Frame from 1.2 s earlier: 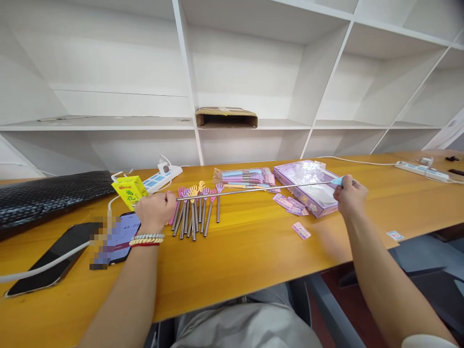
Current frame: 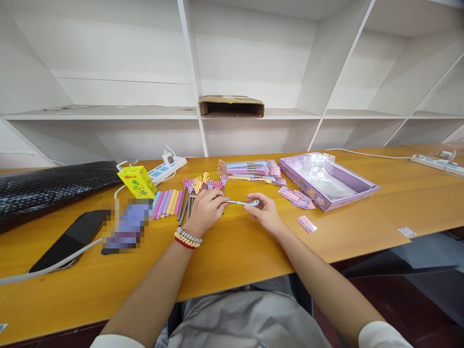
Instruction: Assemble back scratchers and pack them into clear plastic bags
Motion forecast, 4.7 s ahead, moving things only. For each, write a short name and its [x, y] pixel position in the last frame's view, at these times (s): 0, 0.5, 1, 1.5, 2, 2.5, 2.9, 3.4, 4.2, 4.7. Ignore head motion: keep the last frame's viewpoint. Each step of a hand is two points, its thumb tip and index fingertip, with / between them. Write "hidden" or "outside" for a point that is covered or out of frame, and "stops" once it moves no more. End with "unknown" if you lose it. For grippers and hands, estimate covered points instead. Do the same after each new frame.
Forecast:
blue-claw telescopic back scratcher: [236, 202] [237, 194] [249, 182] [248, 185] [249, 187] [246, 192] [238, 191] [240, 198] [258, 198] [254, 204]
left hand: [225, 202]/[228, 201] [208, 195]/[210, 197] [171, 189]/[171, 187] [177, 188]/[177, 187] [182, 194]/[179, 193] [204, 200]/[200, 202] [221, 203]/[220, 197] [237, 209]/[237, 196] [202, 190]/[201, 191] [200, 195]/[197, 198]
right hand: [246, 208]/[247, 198] [268, 190]/[267, 192] [340, 169]/[337, 175] [342, 176]/[339, 180] [336, 177]/[336, 178] [298, 179]/[300, 182] [257, 179]/[257, 183] [246, 180]/[250, 183] [256, 185]/[255, 190] [251, 191]/[254, 199]

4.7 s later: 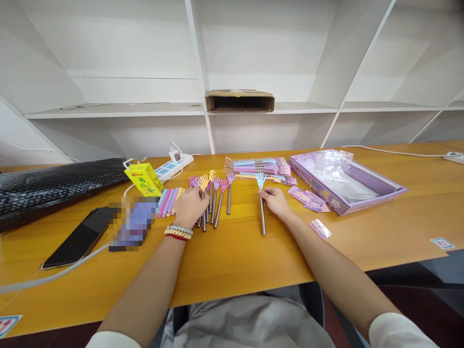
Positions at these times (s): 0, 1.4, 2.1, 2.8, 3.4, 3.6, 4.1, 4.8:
left hand: [205, 194]/[203, 196] [213, 194]/[207, 194] [208, 198]/[204, 203] [206, 192]/[201, 197] [200, 194]/[198, 197] [205, 196]/[203, 198] [211, 198]/[208, 200] [164, 195]/[160, 196]
right hand: [259, 190]/[262, 199] [256, 198]/[259, 201] [260, 203]/[261, 205] stops

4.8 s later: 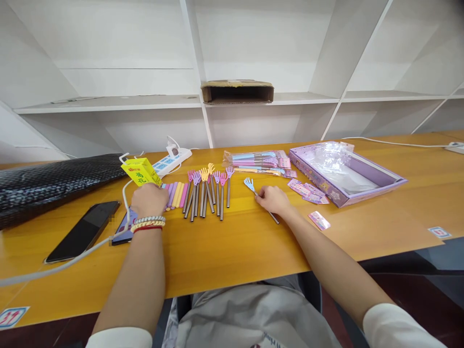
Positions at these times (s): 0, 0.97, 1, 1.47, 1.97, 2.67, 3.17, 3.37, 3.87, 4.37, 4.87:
blue-claw telescopic back scratcher: [261, 200] [261, 200] [261, 200] [261, 200] [261, 201] [262, 199] [269, 180] [268, 180] [267, 180] [264, 181] [257, 186]
light blue handle grip: [163, 187] [163, 187] [163, 187] [163, 187] [163, 190] [213, 180] [235, 198] [236, 197] [235, 197] [231, 197] [222, 195]
left hand: [162, 190]/[159, 191] [165, 196]/[157, 196] [165, 196]/[157, 196] [166, 195]/[157, 199] [170, 193]/[160, 197] [215, 184]/[209, 184] [239, 200]/[235, 200] [240, 200]/[235, 202] [240, 199]/[235, 202] [237, 198]/[236, 197] [226, 195]/[225, 192]
right hand: [258, 197]/[261, 199] [258, 197]/[261, 198] [258, 197]/[261, 198] [258, 197]/[261, 198] [258, 197]/[261, 198] [257, 193]/[262, 199] [269, 175]/[271, 177] [268, 177]/[272, 176] [267, 179]/[271, 176] [263, 182]/[264, 180] [287, 164]/[277, 171]

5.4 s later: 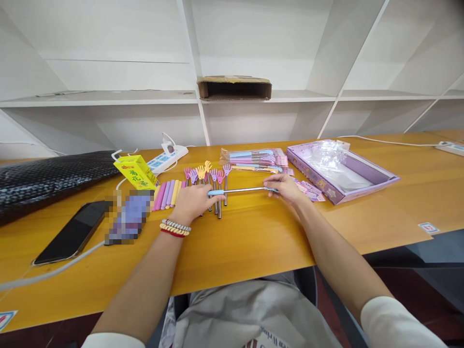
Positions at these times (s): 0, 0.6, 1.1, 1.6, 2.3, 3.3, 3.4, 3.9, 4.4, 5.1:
blue-claw telescopic back scratcher: [251, 189] [242, 198] [243, 200] [243, 194] [251, 186] [243, 201] [243, 201] [245, 194] [244, 185] [245, 191]
light blue handle grip: [215, 193] [228, 201] [230, 203] [226, 197] [234, 197] [230, 204] [231, 203] [231, 197] [229, 195] [231, 198]
left hand: [220, 195]/[209, 196] [220, 203]/[217, 205] [225, 204]/[221, 207] [227, 197]/[222, 197] [234, 201]/[235, 198] [235, 205]/[222, 208] [234, 204]/[223, 205] [235, 199]/[230, 198] [233, 196]/[231, 196] [229, 202]/[233, 198]
right hand: [265, 183]/[265, 182] [247, 197]/[248, 197] [246, 197]/[247, 197] [253, 188]/[253, 183] [264, 180]/[264, 173] [249, 201]/[249, 203] [248, 200]/[250, 203] [259, 188]/[256, 184] [268, 187]/[265, 183] [266, 190]/[258, 183]

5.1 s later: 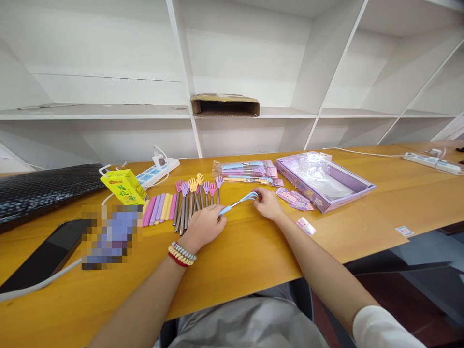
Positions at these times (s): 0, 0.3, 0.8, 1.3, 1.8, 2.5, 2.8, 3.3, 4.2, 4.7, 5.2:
blue-claw telescopic back scratcher: [238, 203] [234, 202] [233, 203] [232, 204] [233, 201] [233, 193] [244, 198] [261, 188] [250, 195] stops
light blue handle grip: [224, 211] [222, 209] [221, 210] [220, 211] [220, 209] [222, 204] [229, 208] [265, 209] [256, 204] stops
clear plastic bag: hidden hidden hidden hidden [291, 147] [230, 194] [232, 195] [237, 202] [237, 202] [237, 201] [238, 193]
left hand: [222, 215]/[225, 210] [223, 212]/[223, 211] [222, 213]/[222, 213] [222, 213]/[222, 214] [221, 210]/[222, 209] [223, 207]/[224, 202] [231, 213]/[232, 204] [239, 223]/[239, 208] [245, 238]/[248, 218] [246, 238]/[249, 217] [244, 226]/[243, 213]
right hand: [258, 202]/[251, 195] [271, 185]/[266, 179] [319, 190]/[328, 186] [324, 189]/[330, 184] [298, 176]/[308, 166] [238, 210]/[239, 203] [235, 215]/[232, 213] [259, 183]/[256, 194] [248, 215]/[255, 209] [245, 214]/[254, 209] [250, 208]/[253, 208]

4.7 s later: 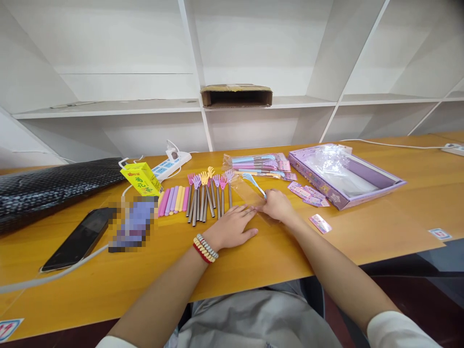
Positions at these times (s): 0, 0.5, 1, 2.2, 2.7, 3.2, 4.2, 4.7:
blue-claw telescopic back scratcher: [261, 191] [262, 188] [261, 197] [252, 203] [259, 192] [257, 195] [235, 191] [230, 188]
light blue handle grip: [266, 198] [267, 196] [265, 202] [262, 202] [270, 195] [268, 196] [252, 199] [245, 198]
clear plastic bag: [247, 194] [249, 186] [243, 184] [185, 171] [181, 170] [192, 171] [184, 167] [208, 176]
left hand: [257, 232]/[260, 211] [255, 219]/[254, 207] [245, 203]/[247, 205] [226, 187]/[225, 189] [222, 186]/[222, 186] [232, 191]/[232, 189] [226, 187]/[226, 187] [243, 201]/[242, 199]
right hand: [256, 208]/[265, 202] [261, 201]/[264, 202] [251, 210]/[263, 207] [251, 202]/[259, 204] [258, 193]/[264, 198] [255, 195]/[261, 200] [257, 208]/[258, 205] [252, 207]/[255, 196]

